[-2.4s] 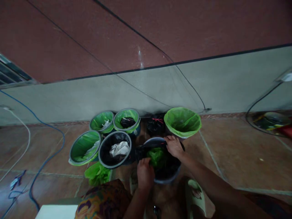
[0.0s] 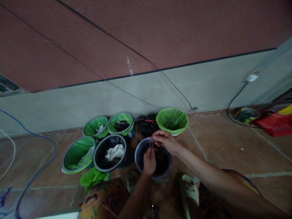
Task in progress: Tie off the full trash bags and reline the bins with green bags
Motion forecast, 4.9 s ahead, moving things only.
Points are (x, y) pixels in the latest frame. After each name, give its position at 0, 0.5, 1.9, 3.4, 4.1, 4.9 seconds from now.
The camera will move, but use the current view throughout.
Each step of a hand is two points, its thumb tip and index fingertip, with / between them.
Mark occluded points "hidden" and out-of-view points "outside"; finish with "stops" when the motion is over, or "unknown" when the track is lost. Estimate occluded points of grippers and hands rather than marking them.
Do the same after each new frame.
left hand: (153, 149)/(158, 151) (144, 145)/(147, 146) (150, 149)/(152, 149) (149, 154)/(150, 160) (148, 151)/(146, 156) (155, 157)/(154, 154)
right hand: (153, 136)/(154, 137) (151, 145)/(153, 147) (159, 153)/(161, 157) (154, 146)/(152, 148) (154, 142)/(152, 145) (151, 153)/(151, 156)

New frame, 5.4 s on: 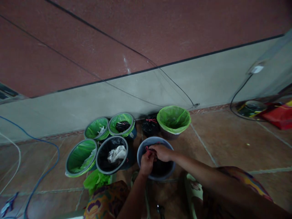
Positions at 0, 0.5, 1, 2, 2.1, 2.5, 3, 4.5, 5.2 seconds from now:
black trash bag with red drawstring: (159, 165) (159, 165) (159, 164) (159, 163) (159, 163) (157, 160) (157, 161) (140, 121) (142, 123)
left hand: (156, 153)/(156, 155) (156, 153)/(154, 155) (153, 155)/(155, 156) (150, 157)/(151, 161) (149, 158)/(150, 161) (156, 167)/(149, 151) (152, 161)/(155, 161) (134, 106)/(136, 105) (141, 127)/(138, 119)
right hand: (156, 154)/(149, 152) (158, 152)/(157, 154) (157, 152)/(152, 152) (158, 149)/(157, 153) (160, 149)/(158, 152) (163, 162)/(157, 147) (157, 158)/(155, 160) (141, 106)/(139, 107) (149, 127)/(145, 121)

